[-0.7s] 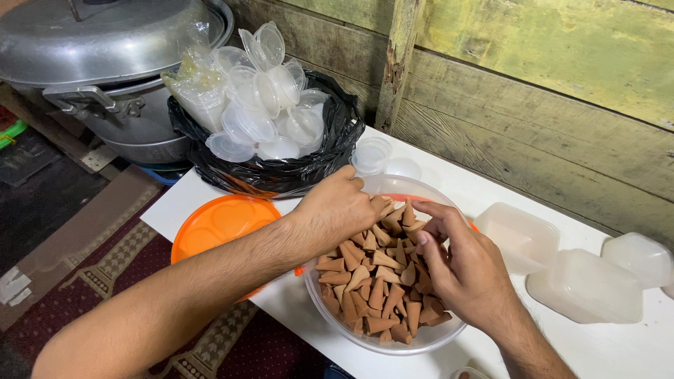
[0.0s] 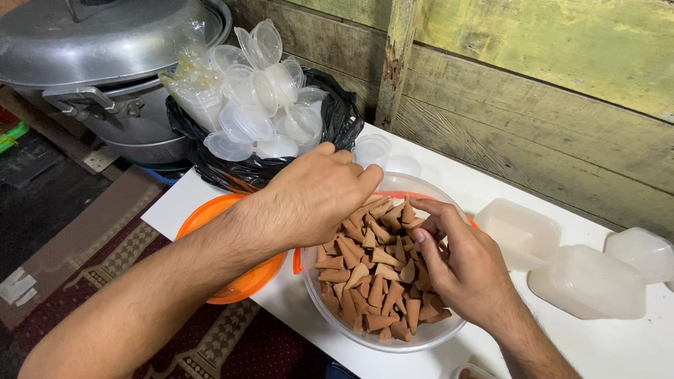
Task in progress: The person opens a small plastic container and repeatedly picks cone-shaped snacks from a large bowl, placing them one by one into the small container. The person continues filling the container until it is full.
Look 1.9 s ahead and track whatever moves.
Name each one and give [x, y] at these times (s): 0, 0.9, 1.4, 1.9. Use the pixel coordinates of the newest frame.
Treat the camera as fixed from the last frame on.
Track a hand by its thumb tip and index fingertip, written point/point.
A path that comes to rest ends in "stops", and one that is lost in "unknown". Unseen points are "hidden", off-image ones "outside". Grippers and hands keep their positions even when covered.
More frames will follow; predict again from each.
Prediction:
left hand: [333, 210]/[360, 186] [367, 216]/[376, 204] [374, 207]/[375, 201] [371, 207]/[374, 202]

